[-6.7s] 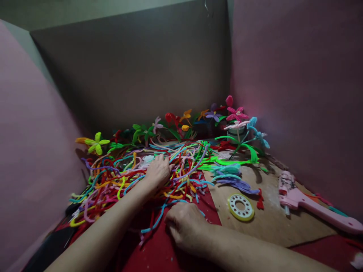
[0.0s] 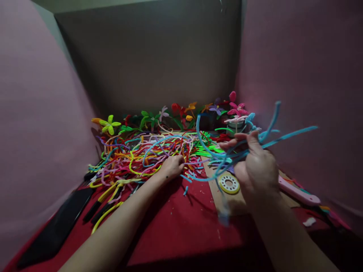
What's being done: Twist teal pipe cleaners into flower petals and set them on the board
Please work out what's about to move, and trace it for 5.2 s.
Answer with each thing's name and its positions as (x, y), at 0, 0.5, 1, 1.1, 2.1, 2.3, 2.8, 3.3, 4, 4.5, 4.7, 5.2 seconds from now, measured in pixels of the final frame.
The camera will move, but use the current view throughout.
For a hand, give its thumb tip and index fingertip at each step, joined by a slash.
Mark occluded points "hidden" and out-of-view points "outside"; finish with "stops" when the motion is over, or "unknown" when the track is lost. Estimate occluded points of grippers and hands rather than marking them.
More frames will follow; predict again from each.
bunch of teal pipe cleaners: (241, 154) (213, 165) (196, 178) (193, 181) (173, 194) (168, 198) (181, 204) (178, 204) (174, 199) (169, 186) (167, 177) (173, 176)
red and yellow handled scissors: (112, 206) (112, 206) (112, 206) (112, 206) (112, 206) (112, 206) (112, 206) (112, 206) (112, 206) (123, 210) (125, 209) (107, 221)
left hand: (183, 164)/(184, 165) (192, 173)/(197, 180) (181, 200)/(183, 199) (176, 202)/(177, 203) unknown
right hand: (256, 129)/(242, 136) (225, 139)/(218, 143) (210, 146)/(202, 151) (208, 149)/(199, 154) (195, 188)/(194, 189) (179, 209)/(175, 203) (172, 214)/(173, 221) (172, 211)/(172, 213) (166, 211)/(170, 209) (165, 189)/(169, 193) (162, 183)/(167, 181) (171, 180)/(172, 183)

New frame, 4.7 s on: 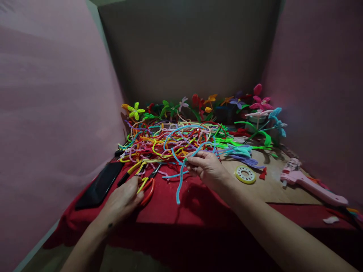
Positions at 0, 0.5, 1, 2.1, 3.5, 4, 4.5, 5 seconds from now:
bunch of teal pipe cleaners: (189, 156) (195, 155) (196, 157) (196, 163) stops
red and yellow handled scissors: (150, 180) (140, 185) (111, 156) (172, 182) hidden (173, 185) (174, 186) (175, 188)
left hand: (142, 191)/(143, 188) (147, 190)/(145, 185) (119, 163)/(118, 151) (166, 186)/(171, 175) unknown
right hand: (186, 160)/(189, 160) (193, 158)/(194, 162) (194, 160)/(195, 162) (194, 167)/(197, 170) (194, 161)/(196, 166) stops

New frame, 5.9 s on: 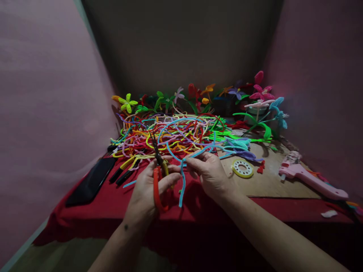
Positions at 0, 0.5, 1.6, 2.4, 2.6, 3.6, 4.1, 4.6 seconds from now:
bunch of teal pipe cleaners: (188, 158) (191, 161) (200, 162) (198, 166) (198, 166) (197, 165) (201, 161) (191, 155)
red and yellow handled scissors: (160, 166) (168, 163) (180, 197) (178, 191) (179, 192) (178, 190) (136, 168) (161, 178)
left hand: (180, 172)/(172, 161) (186, 174)/(182, 166) (174, 208)/(179, 184) (168, 200)/(175, 182) (169, 200)/(175, 182) (171, 199)/(177, 185) (134, 174)/(137, 162) (162, 182)/(164, 174)
right hand: (186, 159)/(189, 164) (186, 162)/(189, 167) (199, 163)/(200, 167) (200, 166)/(201, 167) (200, 166)/(200, 168) (199, 166)/(200, 167) (206, 158)/(209, 159) (197, 146)/(200, 145)

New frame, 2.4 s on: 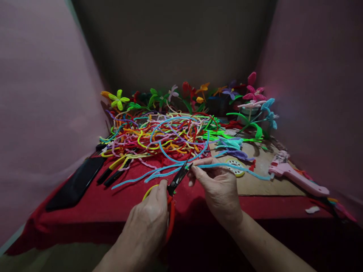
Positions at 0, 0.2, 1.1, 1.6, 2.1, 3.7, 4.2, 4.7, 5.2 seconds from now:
bunch of teal pipe cleaners: (192, 165) (192, 166) (190, 165) (195, 161) (185, 155) (183, 162) stops
red and yellow handled scissors: (170, 192) (171, 192) (170, 191) (126, 168) (153, 179) hidden hidden hidden hidden
single teal pipe cleaner: hidden hidden hidden hidden hidden (187, 134) (190, 117) (187, 118) (187, 118)
left hand: (159, 201)/(167, 182) (160, 201)/(167, 182) (163, 200)/(170, 186) (123, 174)/(128, 162) (154, 182)/(157, 174) (160, 126)/(162, 124) (161, 126)/(167, 125) (161, 129)/(164, 124) (167, 125)/(169, 129)
right hand: (193, 166)/(193, 168) (193, 166)/(193, 168) (191, 166)/(193, 167) (198, 158)/(201, 159) (190, 146)/(193, 145) (212, 120)/(214, 119) (215, 122)/(213, 123) (219, 121)/(219, 123) (209, 124)/(209, 121)

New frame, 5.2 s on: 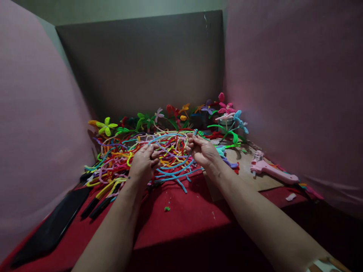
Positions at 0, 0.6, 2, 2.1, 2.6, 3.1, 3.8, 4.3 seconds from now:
single teal pipe cleaner: (172, 134) (169, 149) (161, 169) (161, 169) (164, 152) stops
left hand: (155, 143)/(157, 146) (173, 150)/(175, 153) (138, 141)/(146, 148) (137, 142)/(146, 148) (168, 150)/(172, 150) (171, 153)/(168, 160) stops
right hand: (192, 137)/(192, 134) (172, 156)/(176, 161) (165, 176)/(163, 176) (165, 176)/(163, 176) (169, 165)/(167, 166) (171, 164)/(170, 164) (174, 164)/(171, 165) (170, 165)/(173, 161)

